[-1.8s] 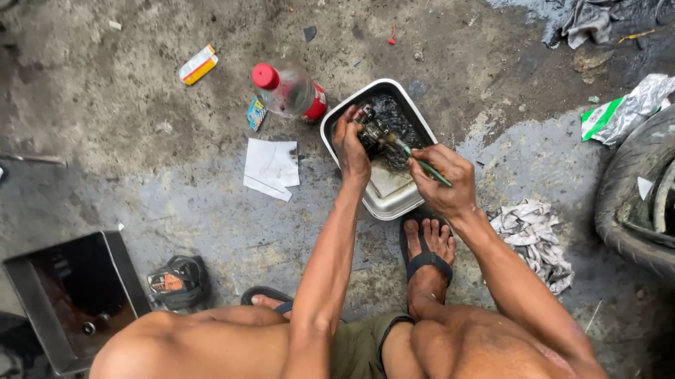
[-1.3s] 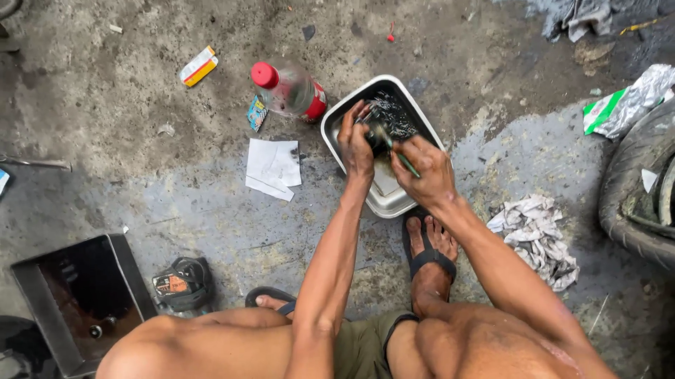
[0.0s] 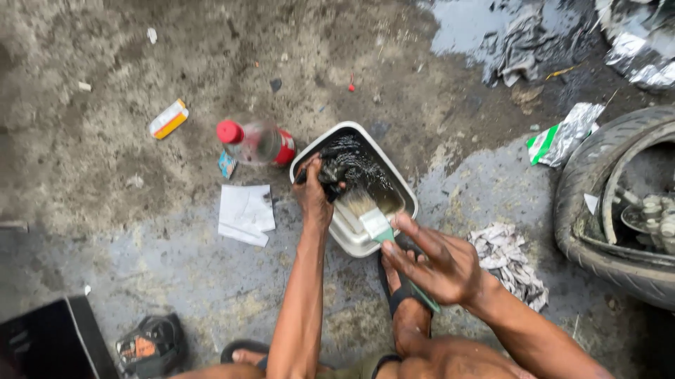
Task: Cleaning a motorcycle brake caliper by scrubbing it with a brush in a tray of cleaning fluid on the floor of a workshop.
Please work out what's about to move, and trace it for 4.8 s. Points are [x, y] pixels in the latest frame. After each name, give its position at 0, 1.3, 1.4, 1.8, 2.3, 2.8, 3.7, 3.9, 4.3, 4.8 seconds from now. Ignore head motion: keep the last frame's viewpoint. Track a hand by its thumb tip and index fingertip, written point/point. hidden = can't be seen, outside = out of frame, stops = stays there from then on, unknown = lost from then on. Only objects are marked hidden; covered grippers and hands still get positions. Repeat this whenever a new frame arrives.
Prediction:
black brake caliper: [330, 174] [338, 174] [338, 175] [337, 174] [342, 172] [336, 170] [348, 169] [335, 163] [340, 167] [362, 182]
green-handled paintbrush: [388, 244] [366, 206] [357, 195] [376, 196] [361, 195] [380, 204] [374, 182] [381, 192] [406, 182] [443, 191]
left hand: [319, 159]/[318, 154] [322, 162]/[331, 150] [325, 164]/[335, 149] [314, 159]/[321, 152] [331, 165]/[338, 144] [310, 159]/[330, 144] [337, 163]/[349, 142] [322, 157]/[329, 138] [322, 168]/[327, 150] [334, 190]/[364, 141]
right hand: [395, 250]/[386, 252] [359, 206]/[361, 207] [353, 196]/[353, 197] [371, 200]/[377, 199] [359, 196]/[356, 197] [377, 211]/[380, 209] [363, 179]/[365, 183] [375, 197]/[379, 192] [383, 173]/[390, 165] [412, 179]/[418, 168]

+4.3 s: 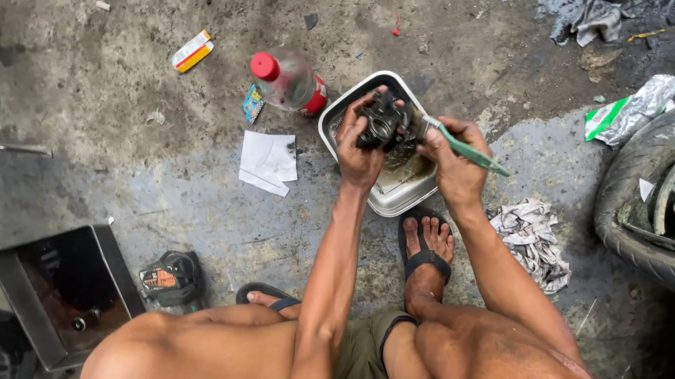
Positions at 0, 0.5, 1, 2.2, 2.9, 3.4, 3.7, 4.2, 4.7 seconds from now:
black brake caliper: [382, 120] [415, 138] [391, 136] [381, 150] [365, 139] [385, 140] [378, 129] [399, 120] [366, 138]
green-handled paintbrush: [456, 144] [503, 159] [451, 124] [414, 162] [413, 164] [432, 145] [442, 150] [479, 148] [436, 148]
left hand: [362, 119]/[370, 98] [389, 141]/[432, 87] [380, 125]/[381, 101] [385, 144]/[391, 126] [353, 127]/[357, 121] [379, 131]/[373, 117] [369, 119]/[363, 107] [357, 117]/[354, 87] [345, 117]/[366, 107]
right hand: [431, 132]/[440, 124] [468, 141]/[477, 129] [421, 113]/[429, 104] [394, 150]/[395, 142] [403, 171]/[403, 164] [406, 132]/[411, 126] [420, 135]/[421, 121] [435, 143]/[459, 112] [417, 138]/[420, 129]

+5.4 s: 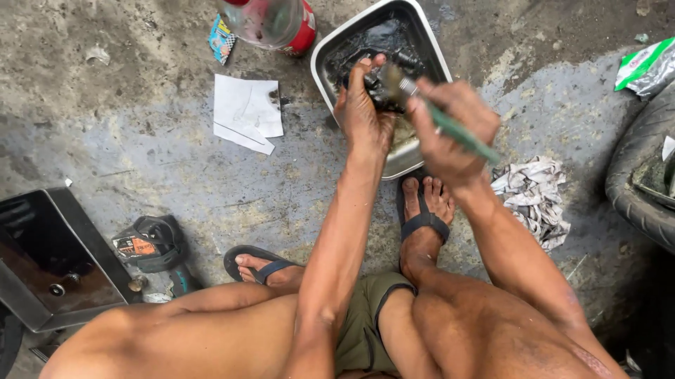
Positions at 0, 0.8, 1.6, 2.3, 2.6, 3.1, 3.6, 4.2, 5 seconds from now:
black brake caliper: [382, 89] [376, 88] [373, 94] [397, 47] [422, 54] [424, 67] [383, 102] [374, 104] [376, 111]
green-handled paintbrush: [435, 114] [442, 105] [419, 136] [467, 91] [489, 90] [528, 107] [447, 111] [437, 158] [430, 97]
left hand: [366, 63]/[364, 63] [358, 80]/[366, 67] [369, 68]/[369, 68] [380, 49]/[364, 15] [445, 76]/[400, 31] [377, 61]/[416, 41] [362, 87]/[393, 65] [364, 91]/[368, 73] [365, 102]/[390, 83]
right hand: [422, 98]/[419, 94] [430, 92]/[434, 82] [405, 111]/[404, 116] [444, 65]/[432, 43] [456, 60]/[443, 50] [479, 71]/[467, 55] [425, 105]/[427, 89] [405, 147]/[406, 139] [422, 91]/[420, 80]

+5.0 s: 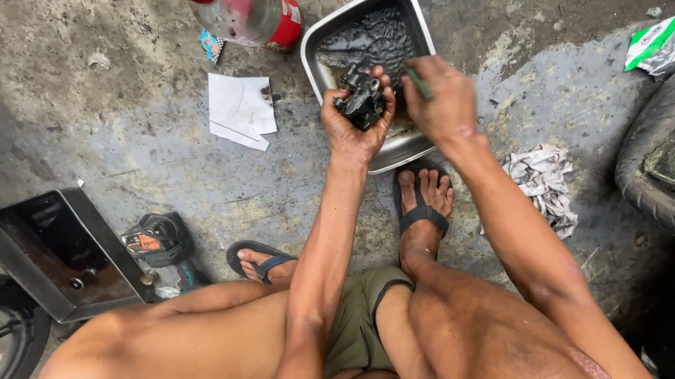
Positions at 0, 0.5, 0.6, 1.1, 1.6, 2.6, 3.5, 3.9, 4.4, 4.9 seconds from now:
black brake caliper: [362, 99] [366, 101] [362, 96] [363, 82] [360, 74] [377, 95] [376, 86] [373, 86] [344, 70] [361, 66]
green-handled paintbrush: [417, 82] [410, 144] [408, 158] [415, 148] [382, 126] [423, 85] [420, 110] [404, 139] [371, 123] [399, 147]
left hand: [350, 91]/[376, 69] [363, 80]/[379, 79] [350, 78]/[373, 79] [365, 64]/[392, 64] [345, 64]/[374, 32] [364, 77]/[382, 75] [358, 64]/[374, 57] [365, 75]/[372, 68] [315, 32]/[343, 28] [349, 40]/[368, 45]
right hand: [408, 76]/[407, 65] [384, 114]/[374, 91] [391, 127]/[371, 119] [386, 111]/[368, 99] [382, 97]/[378, 91] [400, 75]/[403, 78] [395, 92]/[400, 60] [391, 106]/[381, 90] [398, 107]/[378, 75] [373, 120]/[370, 103]

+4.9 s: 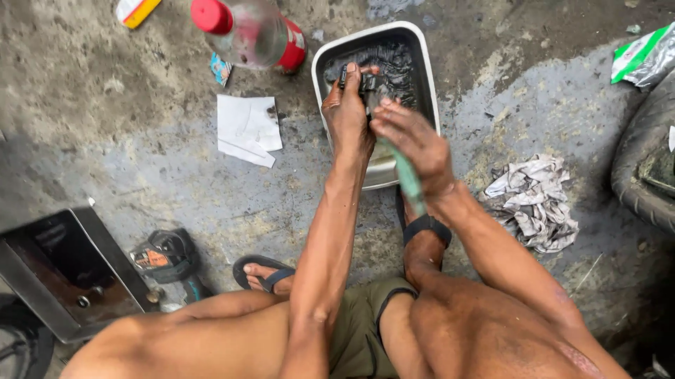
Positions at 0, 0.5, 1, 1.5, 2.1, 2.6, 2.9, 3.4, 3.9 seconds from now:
black brake caliper: [364, 89] [366, 106] [379, 106] [372, 109] [366, 113] [373, 114] [364, 115] [385, 119] [400, 114]
green-handled paintbrush: [402, 163] [403, 107] [423, 132] [405, 122] [431, 141] [399, 126] [425, 133] [439, 140] [447, 140]
left hand: [353, 67]/[371, 70] [339, 70]/[365, 76] [365, 71]/[383, 71] [348, 76]/[372, 77] [350, 85]/[363, 88] [358, 87]/[372, 83] [347, 92]/[363, 92] [376, 90]/[393, 92] [391, 88]/[406, 92]
right hand: [377, 138]/[374, 123] [397, 106]/[398, 88] [401, 128]/[399, 114] [400, 125]/[397, 113] [410, 125]/[410, 131] [420, 135]/[396, 118] [401, 127]/[394, 99] [403, 116]/[409, 115] [410, 123]/[418, 112]

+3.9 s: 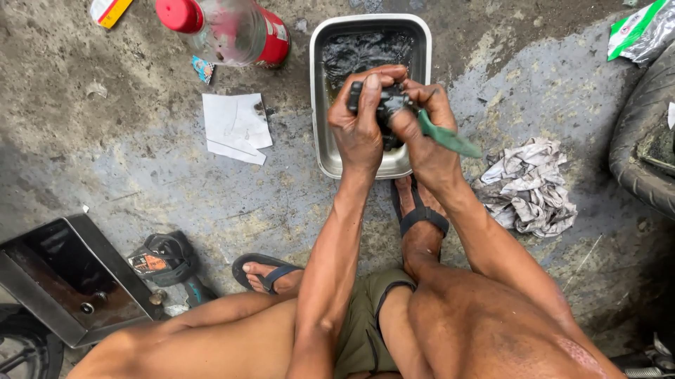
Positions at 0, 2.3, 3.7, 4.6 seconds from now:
black brake caliper: [387, 105] [423, 204] [382, 105] [395, 96]
green-handled paintbrush: [437, 131] [481, 215] [455, 90] [457, 79]
left hand: [375, 79]/[392, 82] [407, 126]/[430, 156] [350, 76]/[387, 52] [387, 92]/[373, 49]
right hand: [398, 114]/[407, 102] [415, 175]/[426, 179] [406, 76]/[383, 81] [419, 56]/[393, 85]

